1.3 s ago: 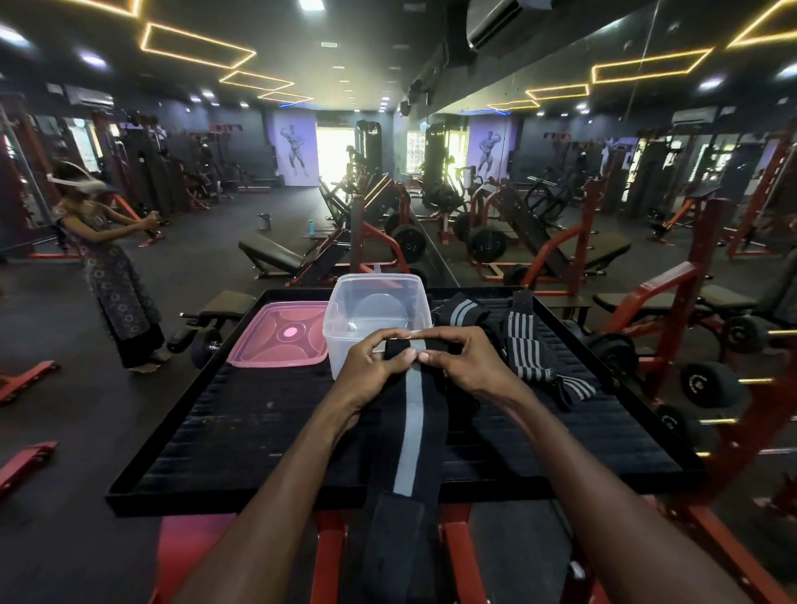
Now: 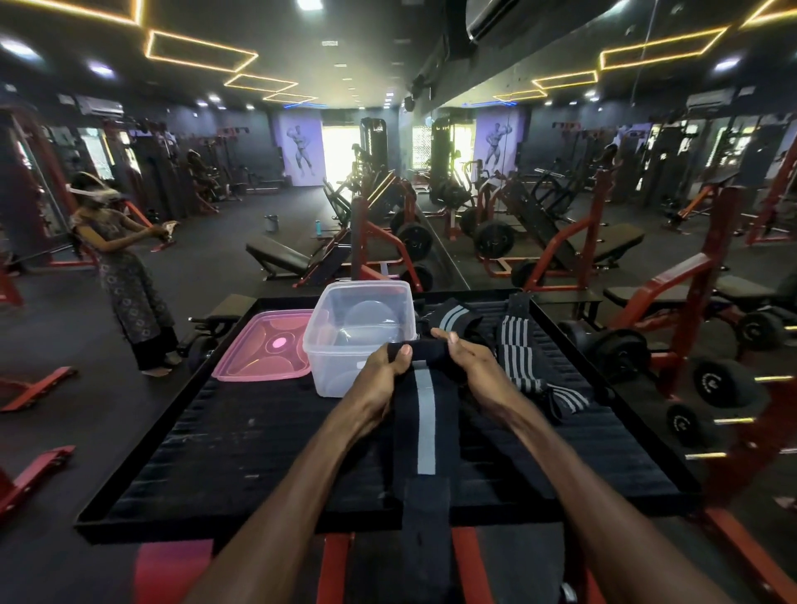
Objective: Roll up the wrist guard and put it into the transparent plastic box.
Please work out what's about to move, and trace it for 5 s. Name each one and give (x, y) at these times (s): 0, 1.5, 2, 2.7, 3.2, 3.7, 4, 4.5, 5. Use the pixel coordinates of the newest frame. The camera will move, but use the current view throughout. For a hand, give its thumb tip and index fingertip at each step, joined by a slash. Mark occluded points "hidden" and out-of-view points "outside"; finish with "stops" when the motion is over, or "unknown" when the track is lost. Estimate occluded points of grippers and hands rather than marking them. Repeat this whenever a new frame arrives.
black wrist guard with one grey stripe: (425, 405) (441, 388) (435, 374) (437, 367) (433, 371) (434, 364) (437, 363) (443, 356) (454, 359)
left hand: (409, 346)/(423, 348) (430, 340)/(429, 351) (429, 352)/(431, 344) (437, 342)/(442, 350) (432, 358)/(429, 353) (434, 375)/(433, 354) (431, 373)/(434, 347) (444, 358)/(444, 342) (449, 368)/(458, 340)
right hand: (445, 336)/(426, 334) (445, 362)/(437, 349) (441, 355)/(434, 353) (442, 362)/(437, 347) (436, 370)/(433, 352) (441, 376)/(435, 354) (443, 360)/(437, 346) (446, 373)/(445, 347) (452, 379)/(451, 358)

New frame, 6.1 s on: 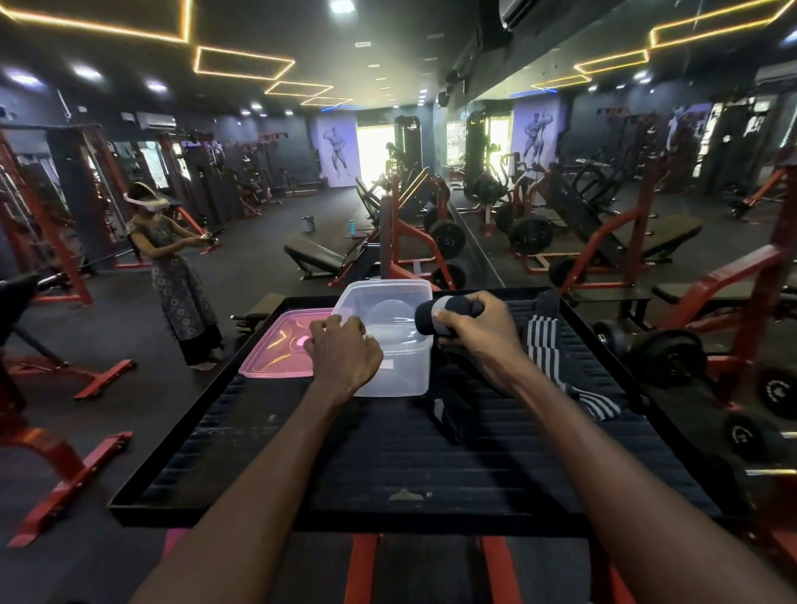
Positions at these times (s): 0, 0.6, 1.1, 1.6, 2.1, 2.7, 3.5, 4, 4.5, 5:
black wrist guard with one grey stripe: (445, 315) (385, 305) (362, 307) (359, 324) (360, 321) hidden hidden (352, 329) (361, 319) (365, 320)
black wrist guard with one grey stripe: (450, 417) (450, 417) (450, 417) (450, 417) (450, 417) (450, 417) (477, 375) (415, 284) (388, 310) (383, 319)
left hand: (365, 338)/(358, 334) (348, 319)/(330, 305) (341, 323)/(335, 312) (345, 322)/(338, 314) (347, 325)/(338, 315) (369, 309)/(361, 297) (375, 310)/(370, 301) (361, 298)/(354, 285) (352, 318)/(352, 303) (350, 331)/(349, 310)
right hand: (431, 314)/(448, 306) (376, 318)/(383, 296) (349, 316)/(363, 279) (351, 328)/(367, 298) (367, 307)/(370, 305) (445, 327)/(449, 336) (449, 375)/(447, 367) (389, 287)/(402, 265) (374, 310)/(382, 296) (374, 316)/(380, 308)

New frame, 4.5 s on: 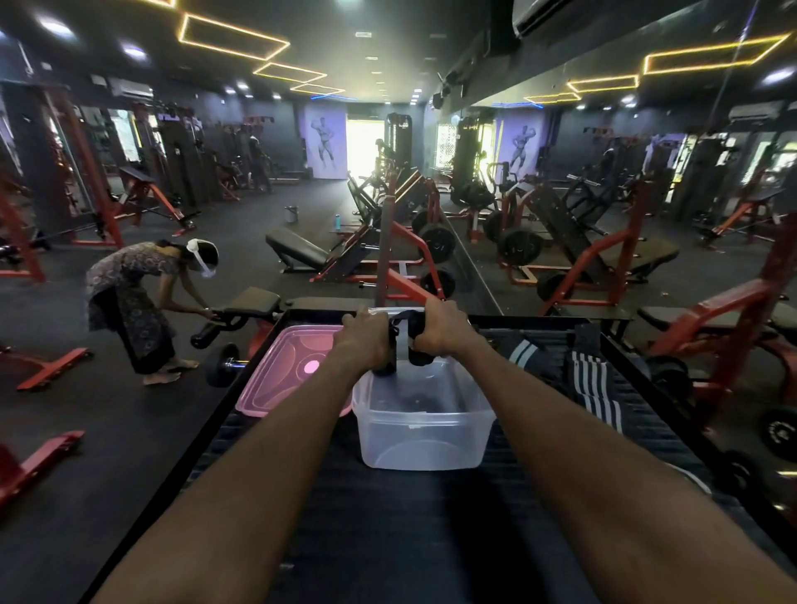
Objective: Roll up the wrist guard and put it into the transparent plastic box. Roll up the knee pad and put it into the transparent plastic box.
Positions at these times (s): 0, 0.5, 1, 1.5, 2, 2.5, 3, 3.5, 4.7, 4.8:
black knee wrap with four grey stripes: (593, 389) (593, 389) (593, 389) (593, 389) (620, 417) (647, 432) (636, 472) (573, 500) (586, 509) (587, 509)
black knee wrap with four grey stripes: (689, 478) (689, 478) (689, 478) (689, 478) (689, 478) (689, 478) (689, 478) (689, 478) (669, 442) (690, 432)
left hand: (382, 350)/(381, 330) (377, 364)/(375, 336) (385, 345)/(376, 322) (508, 343)/(502, 339) (609, 419)/(593, 415) (625, 442)/(621, 432) (595, 402)/(589, 406) (538, 449)/(521, 446) (588, 455)/(573, 424) (590, 456)/(575, 426)
right hand: (411, 342)/(419, 325) (405, 346)/(410, 336) (434, 317)/(433, 315) (549, 344)/(549, 354) (625, 415)/(637, 421) (639, 409)/(645, 406) (643, 413)/(619, 401) (622, 410)/(614, 412) (631, 402)/(625, 399) (651, 388)/(644, 385)

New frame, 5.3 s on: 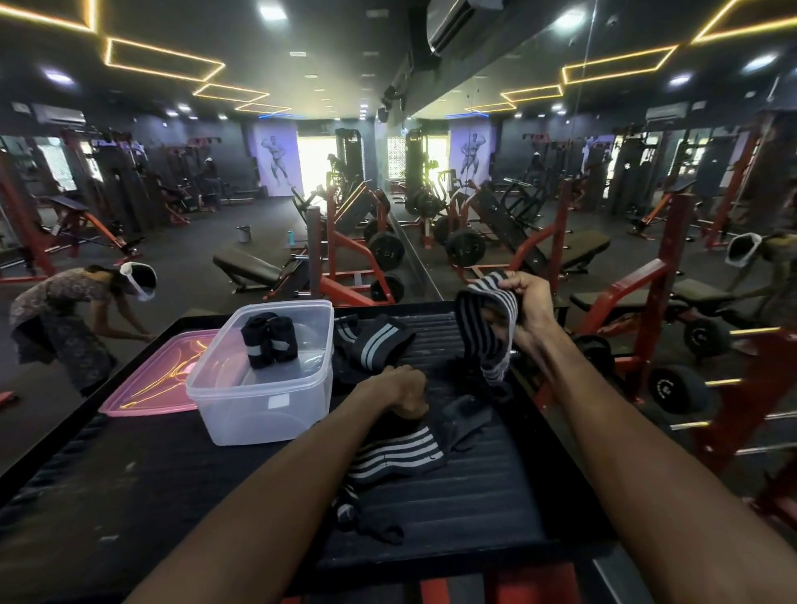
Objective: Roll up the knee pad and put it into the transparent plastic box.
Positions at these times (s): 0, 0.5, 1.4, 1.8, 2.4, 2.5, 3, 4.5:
black knee wrap with four grey stripes: (394, 456) (371, 462) (320, 520) stops
black knee wrap with four grey stripes: (486, 324) (424, 339) (409, 330) (421, 333) (445, 358) (442, 361) (444, 378) (445, 363)
left hand: (430, 404)/(418, 402) (426, 412)/(417, 412) (388, 326)/(397, 310) (411, 312)/(417, 302) (445, 341)/(451, 345) (442, 339)/(454, 343) (451, 409)/(453, 392) (450, 427)/(425, 372)
right hand: (491, 288)/(493, 281) (431, 328)/(425, 313) (405, 293)/(409, 275) (411, 288)/(417, 269) (432, 279)/(435, 268) (437, 291)/(442, 281) (459, 306)/(456, 300) (449, 343)/(458, 325)

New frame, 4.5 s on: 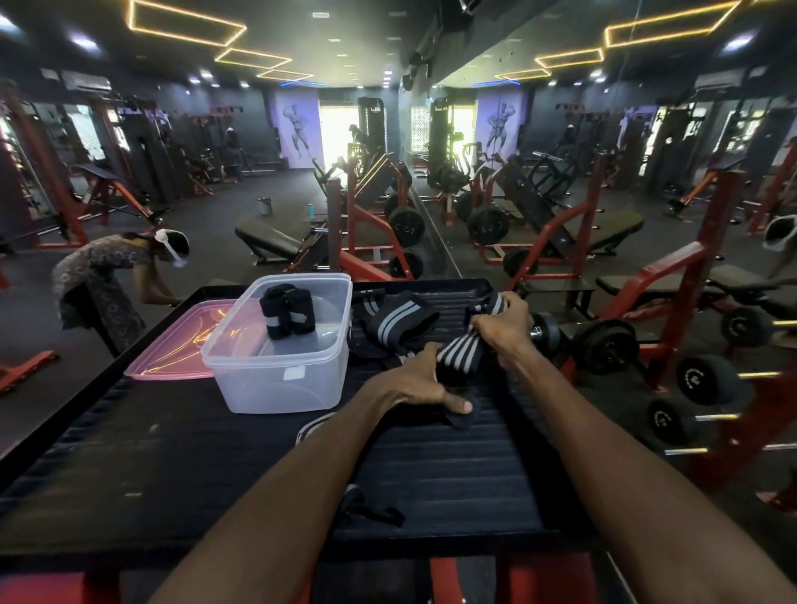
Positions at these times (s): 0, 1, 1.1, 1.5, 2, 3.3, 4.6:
black knee wrap with four grey stripes: (471, 342) (500, 298) (500, 302) (467, 333) (418, 406) (409, 386) (430, 401)
left hand: (469, 407)/(444, 351) (458, 394)/(438, 353) (456, 379)/(445, 348) (453, 310)/(457, 326) (418, 392)/(406, 393) (402, 355)/(398, 367) (403, 334)/(405, 323)
right hand: (471, 322)/(482, 304) (508, 284)/(520, 274) (506, 285)/(518, 272) (465, 306)/(460, 309) (418, 358)/(435, 372) (409, 333)/(412, 332) (434, 321)/(427, 311)

